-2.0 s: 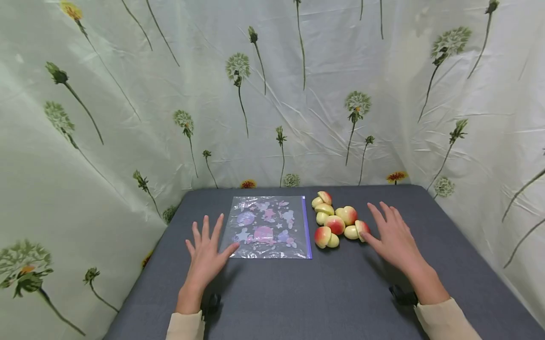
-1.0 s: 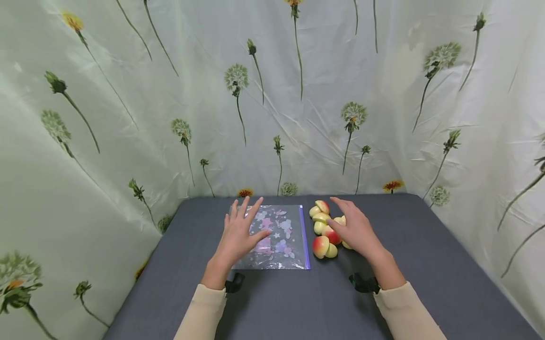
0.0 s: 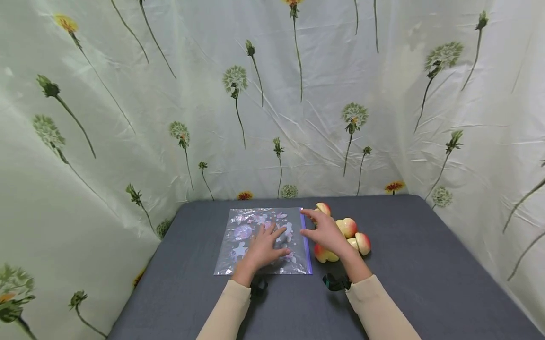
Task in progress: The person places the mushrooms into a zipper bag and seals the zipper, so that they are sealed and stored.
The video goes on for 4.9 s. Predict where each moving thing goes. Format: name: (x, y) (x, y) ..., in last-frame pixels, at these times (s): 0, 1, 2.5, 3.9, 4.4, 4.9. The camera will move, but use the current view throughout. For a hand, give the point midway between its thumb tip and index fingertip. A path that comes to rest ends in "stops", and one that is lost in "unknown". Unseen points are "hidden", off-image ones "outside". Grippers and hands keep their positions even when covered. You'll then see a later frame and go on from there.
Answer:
left hand: (286, 240) (279, 250) (275, 238) (290, 219) (286, 217) (280, 213)

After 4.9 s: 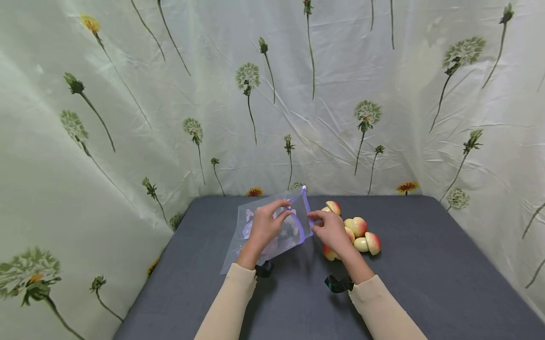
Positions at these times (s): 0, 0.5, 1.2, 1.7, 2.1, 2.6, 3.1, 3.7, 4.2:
left hand: (290, 210) (275, 209) (269, 207) (273, 203) (274, 203) (276, 207) (275, 209) stops
right hand: (307, 222) (310, 224) (315, 223) (308, 221) (313, 219) (323, 222) (336, 235) (339, 248) (340, 255)

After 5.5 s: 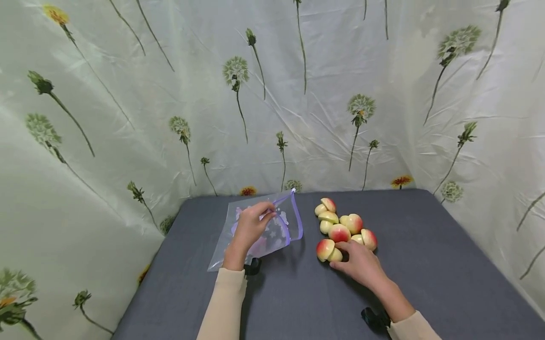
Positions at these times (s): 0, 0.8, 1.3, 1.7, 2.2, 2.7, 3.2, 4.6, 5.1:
clear zipper bag with purple seal: (259, 228) (257, 230) (258, 230) (259, 231) (260, 233) (260, 233) (263, 233) (267, 234) (270, 236)
red-capped cream toy mushroom: (329, 251) (330, 254) (331, 255) (330, 250) (327, 242) (320, 229) (308, 225) (296, 229) (274, 246)
right hand: (331, 259) (332, 261) (334, 258) (332, 250) (329, 241) (321, 228) (309, 225) (296, 227) (291, 228)

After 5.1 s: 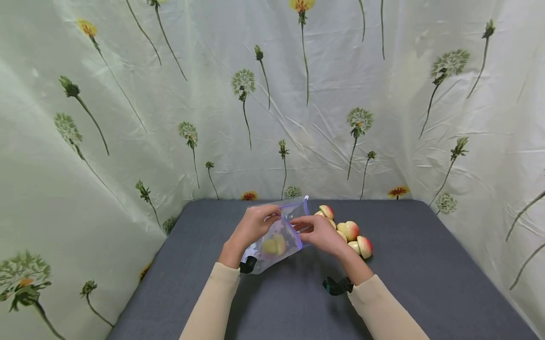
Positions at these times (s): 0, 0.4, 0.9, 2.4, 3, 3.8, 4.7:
right hand: (290, 230) (299, 229) (313, 231) (349, 238) (351, 246) (351, 255) (354, 252)

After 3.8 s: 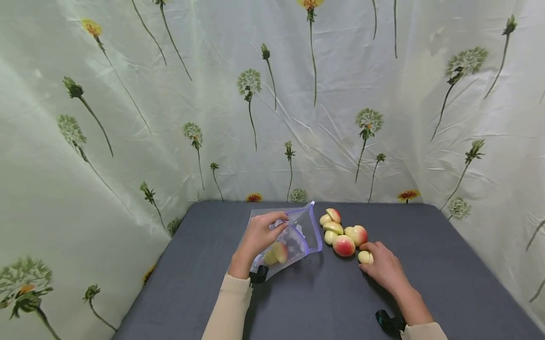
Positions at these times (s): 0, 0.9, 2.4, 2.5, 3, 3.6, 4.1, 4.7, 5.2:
red-capped cream toy mushroom: (368, 256) (368, 256) (364, 250) (362, 249) (355, 243) (345, 237) (334, 233) (320, 232) (313, 236)
right hand: (359, 260) (362, 257) (360, 246) (359, 245) (353, 239) (344, 234) (335, 231) (320, 231) (311, 235)

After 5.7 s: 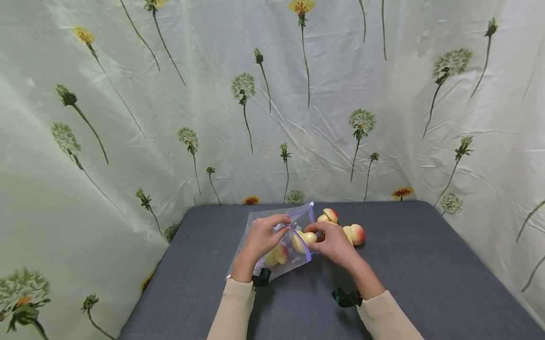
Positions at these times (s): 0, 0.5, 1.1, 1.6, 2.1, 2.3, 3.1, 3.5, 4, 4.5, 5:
red-capped cream toy mushroom: (277, 256) (277, 256) (273, 259) (269, 260) (267, 259) stops
red-capped cream toy mushroom: (303, 241) (298, 247) (294, 249) (288, 250) (284, 252) stops
right hand: (305, 240) (298, 245) (294, 247) (289, 248) (287, 250) (287, 250) (298, 243) (306, 238) (322, 231) (332, 236) (337, 242)

